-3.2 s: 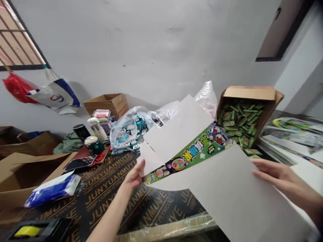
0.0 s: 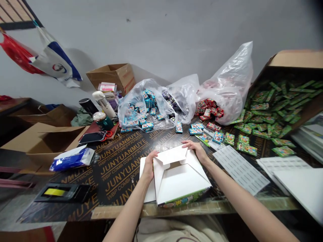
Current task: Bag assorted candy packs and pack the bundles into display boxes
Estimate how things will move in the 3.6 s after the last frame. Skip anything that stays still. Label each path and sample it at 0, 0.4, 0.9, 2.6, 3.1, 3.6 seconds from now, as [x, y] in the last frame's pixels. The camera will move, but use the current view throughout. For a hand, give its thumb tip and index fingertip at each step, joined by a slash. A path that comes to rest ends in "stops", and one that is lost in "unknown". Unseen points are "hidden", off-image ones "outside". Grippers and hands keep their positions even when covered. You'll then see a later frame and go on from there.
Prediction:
white and green cardboard display box: [178, 177] [178, 176] [168, 157] outside outside outside
left hand: [158, 155]/[159, 154] [168, 160]/[160, 151] [185, 190]/[193, 170] [164, 161]/[161, 153] stops
right hand: [188, 146]/[183, 148] [181, 162]/[176, 146] [211, 137]/[205, 128] outside outside [226, 143]/[225, 139]

